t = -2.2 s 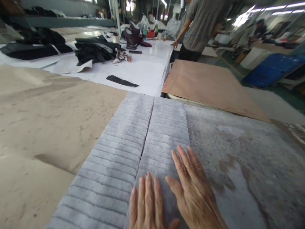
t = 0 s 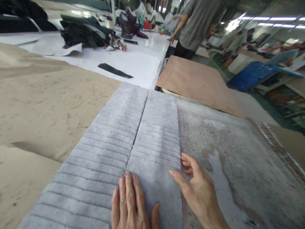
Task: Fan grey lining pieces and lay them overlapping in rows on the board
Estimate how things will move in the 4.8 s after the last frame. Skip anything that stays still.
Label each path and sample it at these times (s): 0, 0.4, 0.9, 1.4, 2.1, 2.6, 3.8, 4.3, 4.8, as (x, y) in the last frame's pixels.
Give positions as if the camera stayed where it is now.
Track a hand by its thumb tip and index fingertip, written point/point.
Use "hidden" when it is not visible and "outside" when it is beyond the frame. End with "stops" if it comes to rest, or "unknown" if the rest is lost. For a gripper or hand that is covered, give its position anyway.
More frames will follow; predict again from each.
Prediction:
grey lining piece: (153, 194) (153, 194) (155, 188) (155, 186) (156, 188) (154, 192) (156, 190) (158, 192) (154, 193)
left hand: (150, 198)/(136, 176) (150, 197)/(136, 177) (151, 197)/(136, 176) (157, 198)/(137, 177) (158, 198)/(137, 178) (156, 200)/(138, 179) (156, 201)/(137, 179) unknown
right hand: (175, 166)/(183, 156) (174, 168)/(178, 157) (173, 165)/(177, 164) (173, 164)/(181, 175) (172, 164)/(180, 174) (174, 164)/(182, 159) (173, 179)/(178, 187) (172, 177)/(172, 181) (170, 175)/(171, 181)

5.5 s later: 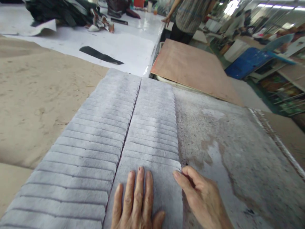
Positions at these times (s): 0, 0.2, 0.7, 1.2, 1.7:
left hand: (158, 204)/(149, 176) (159, 204)/(149, 175) (164, 206)/(151, 175) (150, 210)/(140, 184) (130, 220)/(136, 188)
right hand: (176, 171)/(186, 188) (176, 169)/(187, 186) (170, 180)/(171, 162) (159, 190)/(157, 168) (156, 167)/(159, 167)

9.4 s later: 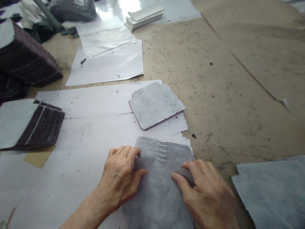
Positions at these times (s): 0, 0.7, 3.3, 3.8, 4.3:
fanned bunch of grey lining pieces: (161, 184) (160, 182) (148, 144) (162, 172) (161, 175)
left hand: (142, 167)/(140, 158) (134, 159)/(133, 164) (140, 159)/(138, 154) (136, 156)/(131, 163) (136, 158)/(134, 161)
right hand: (178, 171)/(183, 171) (183, 171)/(187, 179) unknown

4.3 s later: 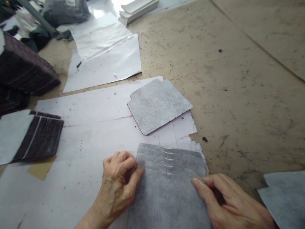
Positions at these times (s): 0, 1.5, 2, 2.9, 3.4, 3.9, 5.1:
left hand: (139, 167)/(137, 172) (139, 166)/(133, 170) (137, 164)/(134, 173) (139, 163)/(144, 150) (140, 167)/(134, 170) (140, 166)/(131, 174) (138, 170)/(131, 175)
right hand: (199, 179)/(204, 192) (200, 182)/(205, 183) (200, 179)/(205, 192) (200, 174)/(195, 162) (197, 179)/(203, 177) (201, 181)/(207, 189) (196, 180)/(208, 191)

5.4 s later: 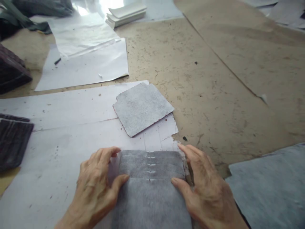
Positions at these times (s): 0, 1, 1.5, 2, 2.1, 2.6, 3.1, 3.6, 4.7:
fanned bunch of grey lining pieces: (152, 191) (145, 200) outside hidden outside outside outside outside outside
right hand: (180, 173)/(181, 149) (195, 218)/(176, 211) unknown

